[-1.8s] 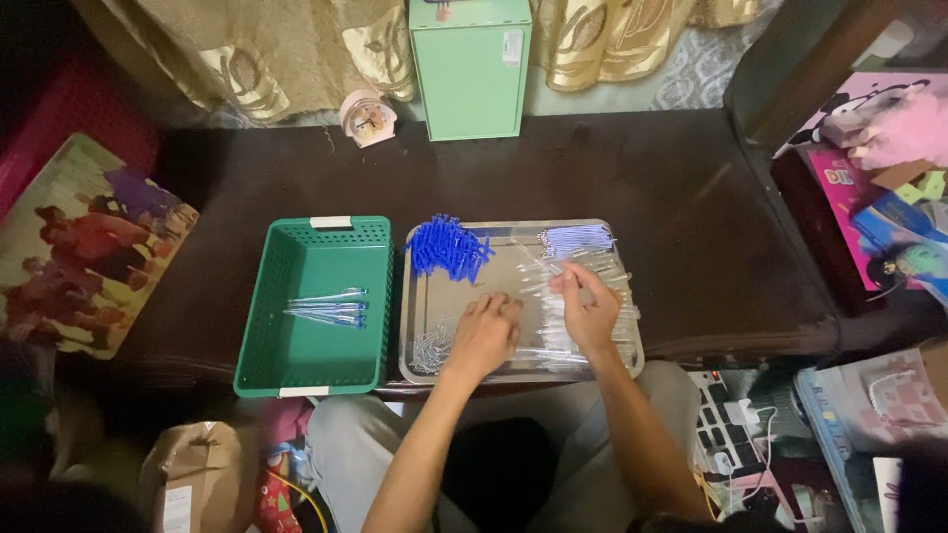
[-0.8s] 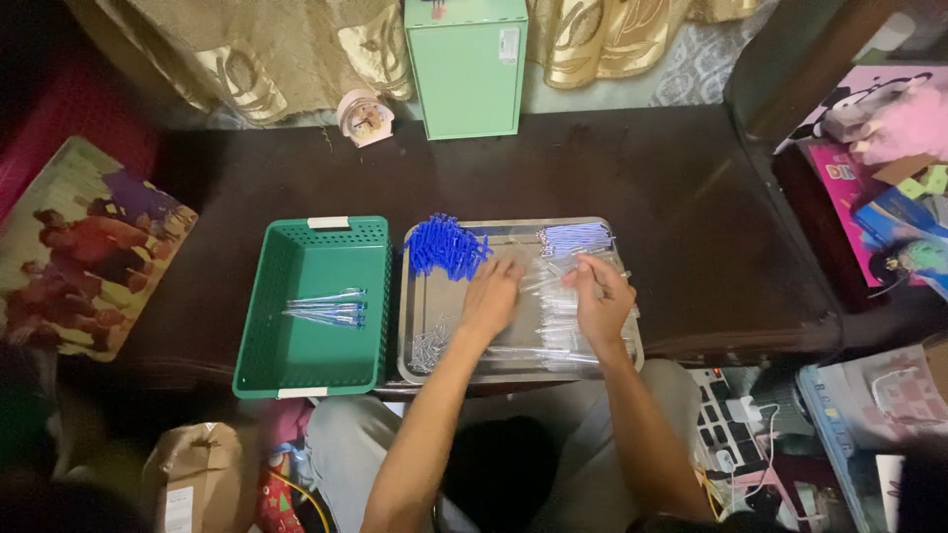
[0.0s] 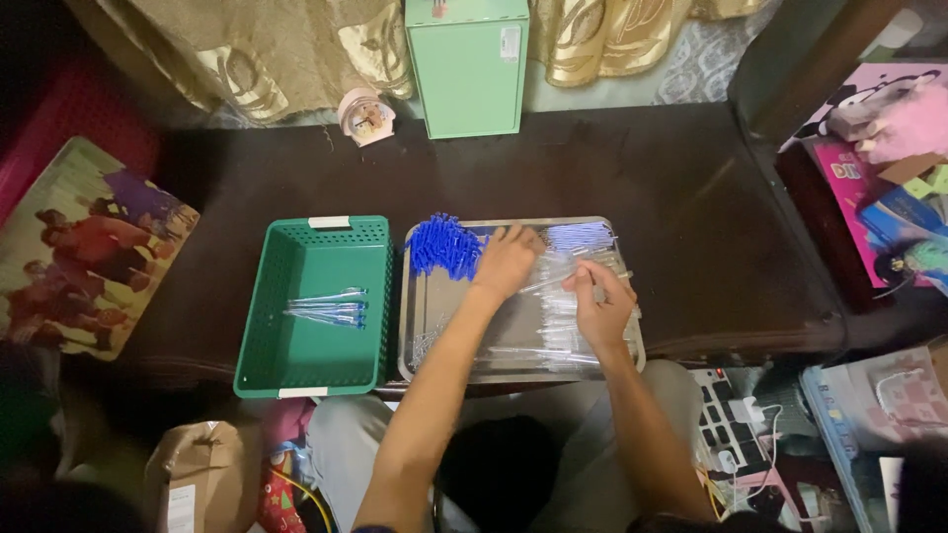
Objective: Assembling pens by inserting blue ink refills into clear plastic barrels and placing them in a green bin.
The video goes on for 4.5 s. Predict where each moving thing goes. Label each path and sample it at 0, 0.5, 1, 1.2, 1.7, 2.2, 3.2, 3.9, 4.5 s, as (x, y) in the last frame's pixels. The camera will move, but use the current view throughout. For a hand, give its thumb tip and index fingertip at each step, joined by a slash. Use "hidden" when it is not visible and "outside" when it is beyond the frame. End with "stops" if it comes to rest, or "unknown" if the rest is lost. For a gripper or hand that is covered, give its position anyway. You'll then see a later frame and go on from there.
clear plastic pen barrel: (550, 281) (466, 304) (459, 313) (459, 315) stops
left hand: (528, 260)/(534, 254) (463, 311)/(469, 304) (459, 322)/(458, 315) stops
right hand: (581, 269)/(574, 263) (474, 362)/(469, 355) (470, 371)/(471, 365) (467, 370)/(471, 367) (466, 370)/(471, 371) stops

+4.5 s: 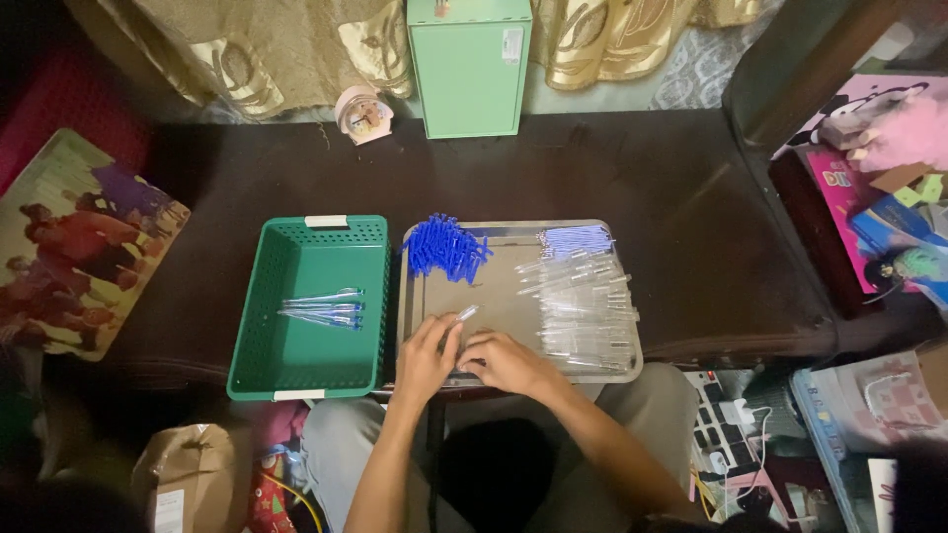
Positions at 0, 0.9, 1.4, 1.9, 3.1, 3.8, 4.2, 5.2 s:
right hand: (467, 366)/(468, 372) (463, 361)/(462, 365) (466, 364)/(465, 369) (476, 335)/(471, 328) (494, 320)/(475, 306) (525, 275)/(508, 248) (582, 229)/(576, 224) (578, 244)/(578, 236)

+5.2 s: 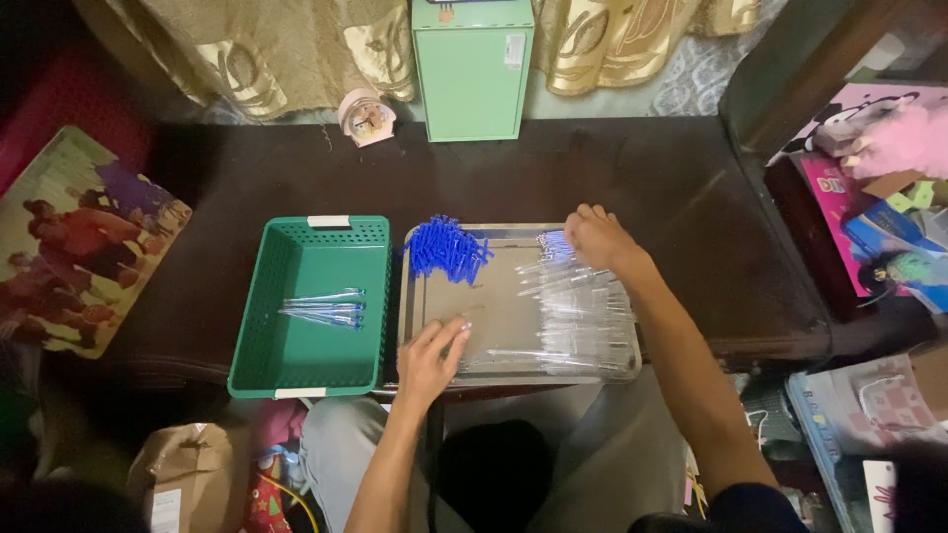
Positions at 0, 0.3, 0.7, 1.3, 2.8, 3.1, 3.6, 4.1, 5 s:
thin blue ink refill: (572, 231) (531, 261) (500, 321) (493, 327) hidden hidden hidden hidden hidden
right hand: (577, 249)/(578, 241) (545, 273)/(540, 268) (509, 324)/(506, 321) (500, 332)/(500, 330) (510, 258)/(502, 241) (506, 261)/(499, 249) (496, 266)/(490, 255) (488, 260)/(484, 249) (487, 261)/(490, 256)

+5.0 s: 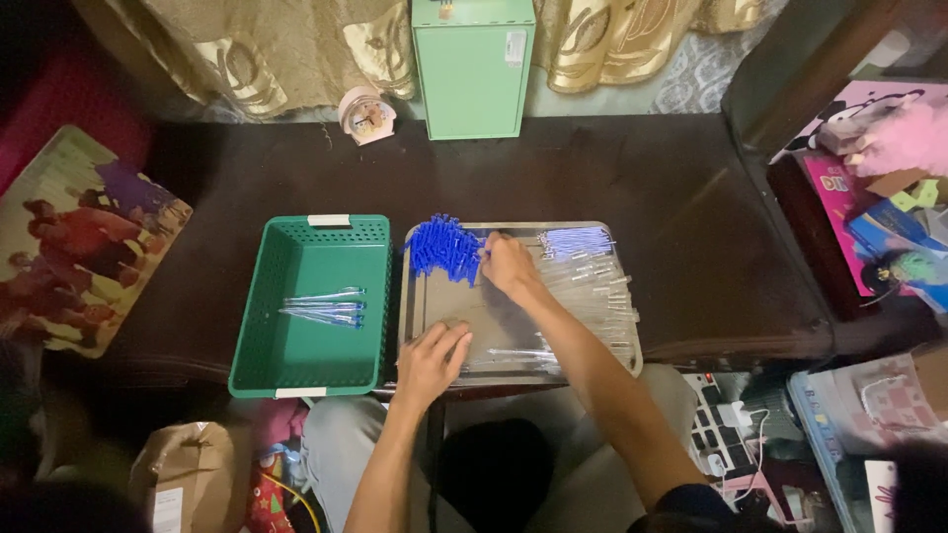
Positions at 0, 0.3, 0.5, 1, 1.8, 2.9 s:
blue plastic pen top: (483, 250) (483, 249) (487, 246) (484, 301) (480, 323) (467, 331)
right hand: (487, 259)/(490, 254) (486, 258)/(494, 245) (489, 257)/(500, 240) (484, 306)/(482, 298) (471, 325)/(472, 322) (465, 339)/(461, 319)

